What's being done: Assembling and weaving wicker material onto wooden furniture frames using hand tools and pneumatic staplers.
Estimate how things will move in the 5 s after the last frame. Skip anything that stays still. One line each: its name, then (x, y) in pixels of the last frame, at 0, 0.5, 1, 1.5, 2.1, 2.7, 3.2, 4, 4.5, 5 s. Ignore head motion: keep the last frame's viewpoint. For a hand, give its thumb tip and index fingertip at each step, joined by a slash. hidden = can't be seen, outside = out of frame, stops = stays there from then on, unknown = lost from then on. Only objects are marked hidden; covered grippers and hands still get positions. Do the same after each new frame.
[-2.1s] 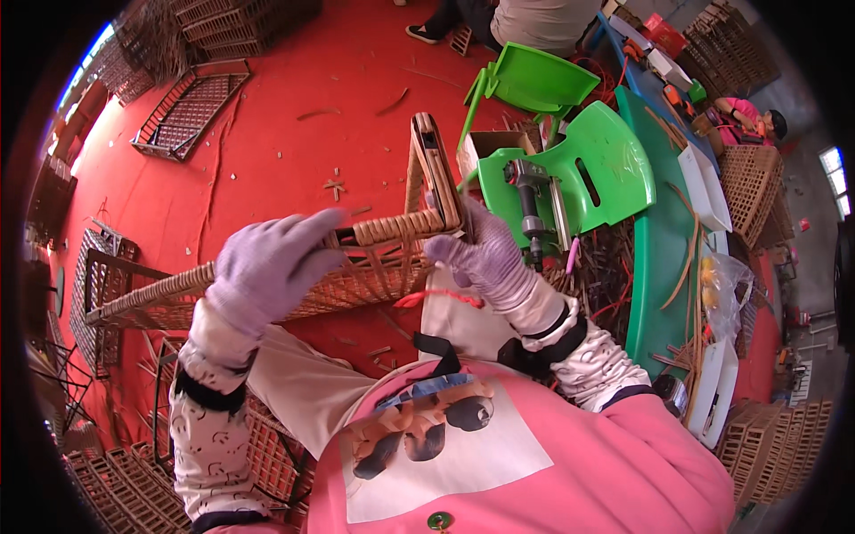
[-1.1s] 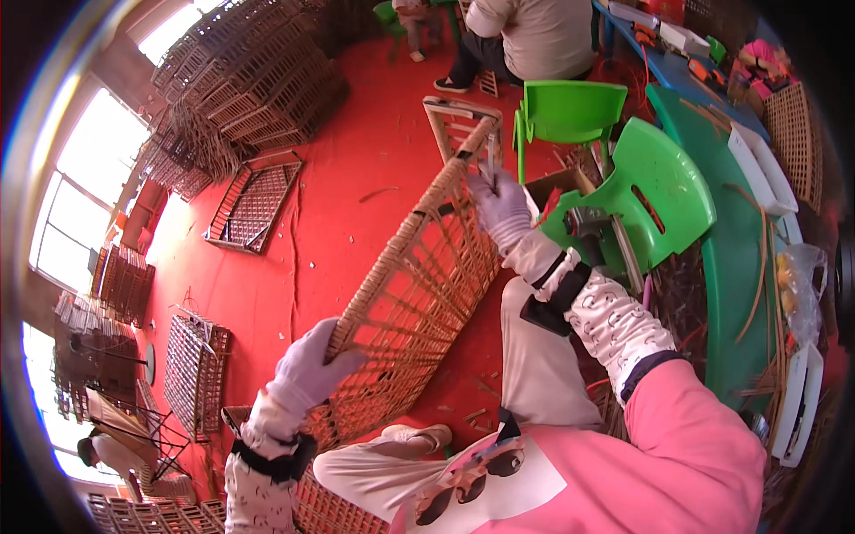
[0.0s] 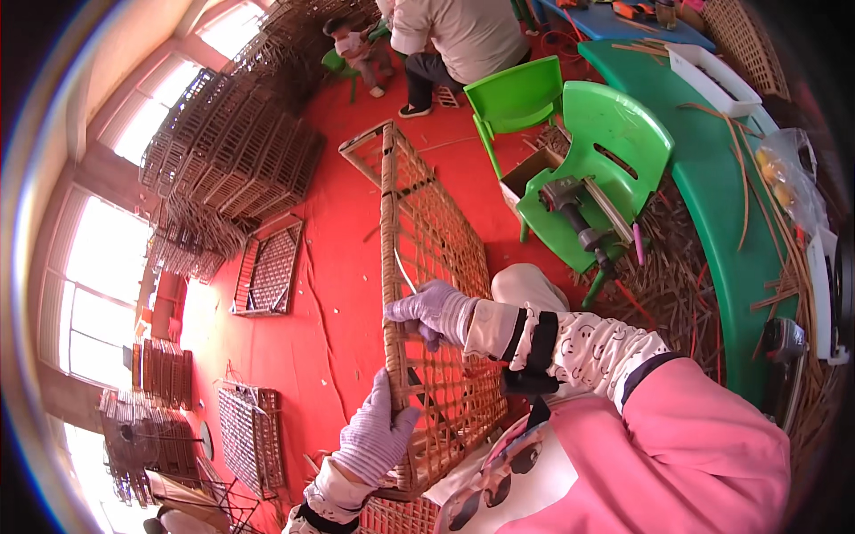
woven wicker furniture panel: (434, 274) (425, 261) (429, 278) (430, 290) (427, 264) (421, 286) (419, 339) (414, 333) (414, 343) (418, 349)
slim metal weaving tool: (407, 276) (410, 265) (411, 270) (411, 310) hidden hidden hidden hidden hidden hidden
left hand: (415, 411)/(379, 370) (411, 409)/(374, 368) (408, 395)/(381, 357) (410, 412)/(379, 369) (411, 455)/(381, 427) (416, 453)/(381, 432) (431, 467)/(394, 464) (429, 462)/(395, 465) (416, 464)/(394, 468) (406, 462)/(390, 471)
right hand: (388, 307)/(400, 318) (386, 297)/(406, 308) (392, 299)/(410, 311) (406, 312)/(417, 333) (382, 312)/(412, 312) (399, 304)/(432, 307) (413, 446)/(443, 428) (403, 460)/(429, 444) (414, 468)/(418, 458) (461, 428)/(486, 411)

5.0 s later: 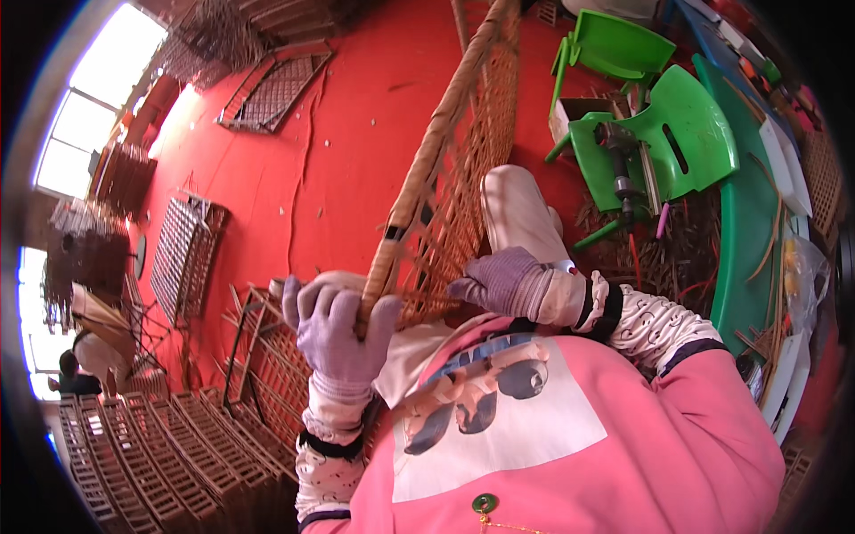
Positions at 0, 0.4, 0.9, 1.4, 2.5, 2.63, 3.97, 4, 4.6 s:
woven wicker furniture panel: (454, 174) (438, 138) (415, 141) (402, 140) (445, 138) (446, 137) (439, 145) (438, 146) (366, 189)
slim metal weaving tool: hidden hidden (551, 200) (481, 203) (479, 57) (479, 49) (427, 146) (427, 146) (437, 207)
left hand: (385, 300)/(359, 306) (320, 232)/(296, 228) (320, 96)/(308, 129) (308, 96)/(300, 125) (357, 110)/(367, 146) (341, 111)/(358, 149) (322, 169)/(329, 206) (320, 184)/(327, 220) (223, 224)/(226, 237)
right hand: (452, 290)/(478, 285) (464, 231)/(483, 234) (545, 199)/(550, 206) (479, 215)/(485, 227) (468, 64)/(462, 84) (456, 51)/(451, 67) (411, 167)/(403, 171) (406, 169)/(398, 173) (434, 265)/(432, 267)

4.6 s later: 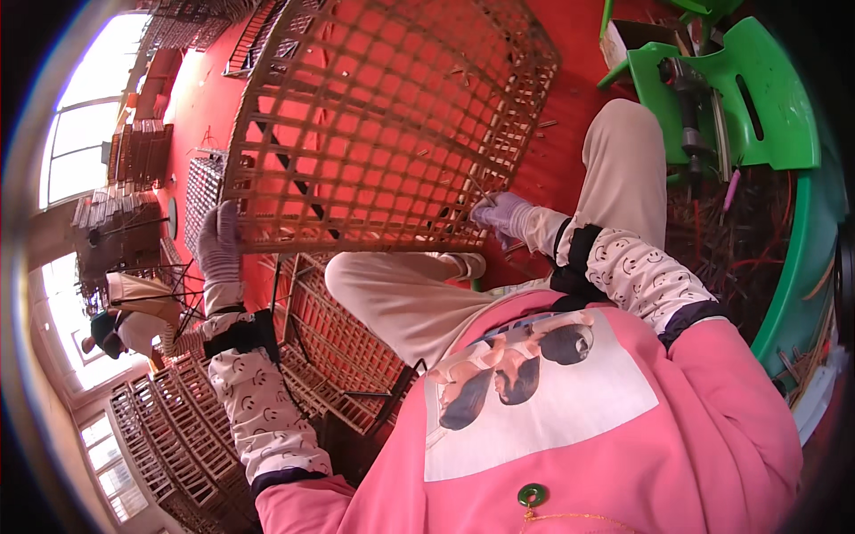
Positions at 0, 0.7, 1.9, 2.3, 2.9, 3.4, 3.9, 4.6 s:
woven wicker furniture panel: (387, 133) (401, 151) (359, 211) (387, 192) (426, 182) (425, 187) (439, 177) (421, 180)
slim metal weaving tool: (475, 156) (488, 214) (451, 235) (454, 245) (534, 169) (599, 188) (595, 192) (540, 197)
left hand: (227, 205)/(235, 214) (249, 229)/(261, 253) (359, 306)/(328, 286) (382, 293)/(359, 279) (464, 256)/(443, 236) (511, 264)/(496, 224) (550, 248)/(539, 225) (490, 273)/(469, 253)
right hand: (474, 213)/(472, 214) (510, 233)/(505, 202) (475, 242)/(470, 221) (481, 246)/(476, 218) (573, 210)/(568, 178) (581, 250)/(580, 207) (571, 249)/(579, 220) (543, 228)/(551, 203)

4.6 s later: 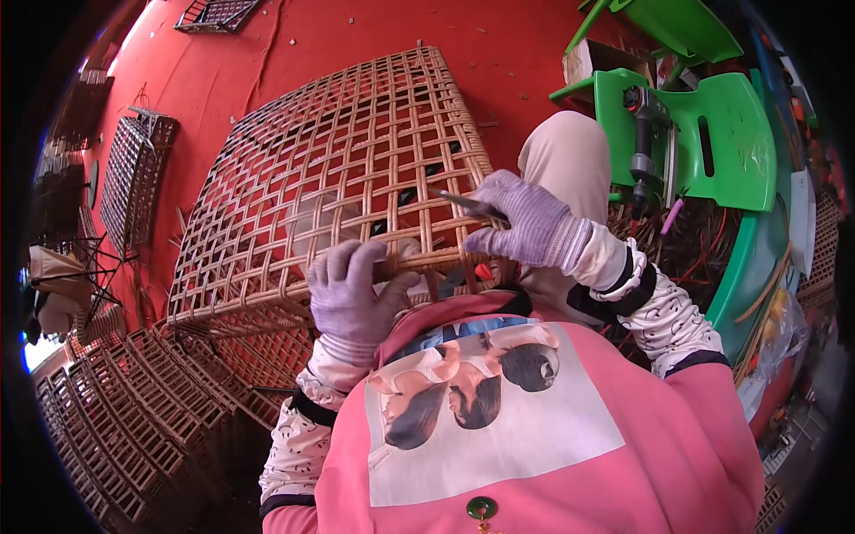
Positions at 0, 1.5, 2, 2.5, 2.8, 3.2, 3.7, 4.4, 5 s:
woven wicker furniture panel: (341, 174) (316, 148) (319, 174) (273, 191) (270, 195) (276, 242) (285, 237) (295, 230) (290, 239)
slim metal weaving tool: (470, 206) (400, 216) (300, 319) (310, 214) (326, 219) (358, 306) (348, 279) (335, 252) (326, 267)
left hand: (407, 284)/(386, 262) (215, 267)/(227, 260) (213, 313)/(215, 298) (268, 340)/(264, 335) (267, 338)/(261, 335) (284, 373)/(256, 363) (304, 362)/(280, 344) (335, 295)/(329, 294) (312, 358)/(285, 342)
right hand: (470, 241)/(481, 212) (438, 217)/(413, 205) (344, 326)/(321, 306) (340, 216)/(314, 197) (355, 205)/(340, 199) (378, 282)/(371, 270) (390, 304)/(373, 264) (365, 296)/(355, 258) (370, 311)/(372, 268)

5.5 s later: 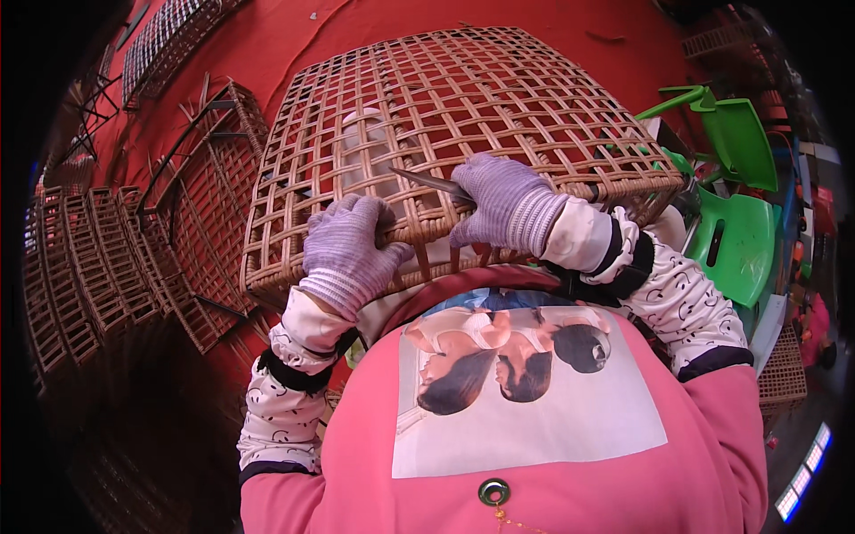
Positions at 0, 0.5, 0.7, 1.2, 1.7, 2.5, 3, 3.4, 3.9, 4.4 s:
woven wicker furniture panel: (427, 127) (465, 124) (472, 114) (495, 115) (463, 133) (515, 134) (497, 126) (439, 118) (401, 116) (374, 126)
slim metal weaving tool: (434, 183) (538, 151) (564, 160) (558, 179) (530, 203) (629, 213) (602, 205) (591, 216) (599, 206) (597, 217)
left hand: (403, 252)/(382, 222) (436, 241)/(419, 200) (499, 220)/(493, 185) (512, 222)/(508, 202) (380, 239)/(376, 209) (569, 238)/(569, 211) (565, 229)/(567, 219) (518, 247)/(524, 217) (506, 237)/(501, 217) (296, 221)/(266, 197)
right hand: (454, 238)/(468, 199) (539, 215)/(539, 162) (570, 213)/(574, 162) (572, 211)/(573, 177) (555, 244)/(554, 204) (602, 242)/(607, 215) (591, 242)/(600, 221) (587, 244)/(593, 214) (589, 240)/(598, 218) (597, 240)/(606, 217)

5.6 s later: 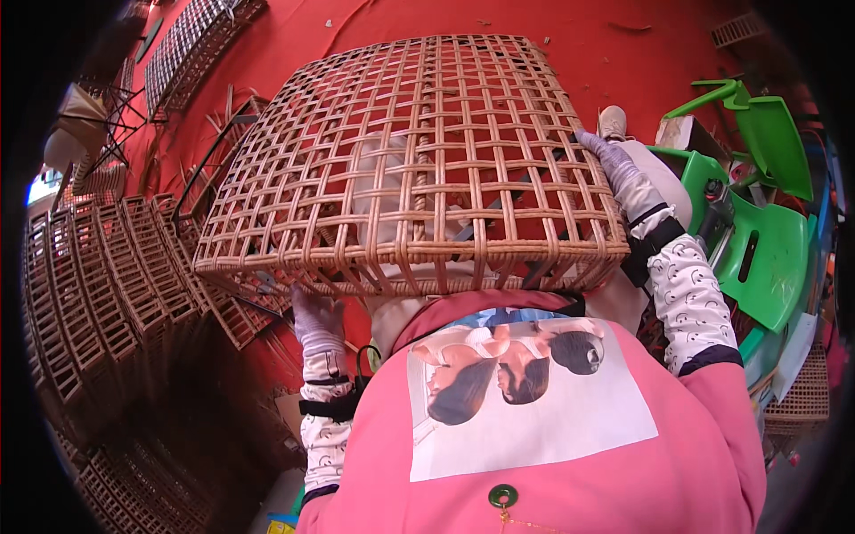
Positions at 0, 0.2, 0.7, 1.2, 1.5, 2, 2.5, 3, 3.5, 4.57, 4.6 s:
woven wicker furniture panel: (407, 154) (403, 154) (401, 142) (428, 131) (428, 123) (439, 82) (374, 122) (376, 149) (339, 171) (385, 164) (385, 161)
slim metal weaving tool: (589, 136) (586, 121) (603, 128) (620, 137) (631, 142) (590, 222) (541, 300) (515, 178) (452, 179) (471, 180) (502, 169)
left hand: (296, 284)/(299, 278) (290, 277)/(308, 264) (269, 231)/(291, 221) (295, 230)/(318, 220) (275, 215)/(300, 207) (279, 116)/(282, 104) (233, 146)/(246, 143) (253, 261)/(271, 254) (353, 331)/(323, 311) (366, 287)/(365, 266) (355, 286)/(356, 265)
right hand: (577, 132)/(565, 148) (566, 129)/(553, 148) (609, 147)/(589, 158) (612, 158)/(596, 166) (613, 145)/(594, 150) (638, 168)/(619, 156) (534, 213)/(519, 244) (502, 188)/(514, 171) (465, 217)/(448, 177) (478, 235)/(476, 183) (500, 221)/(499, 169)

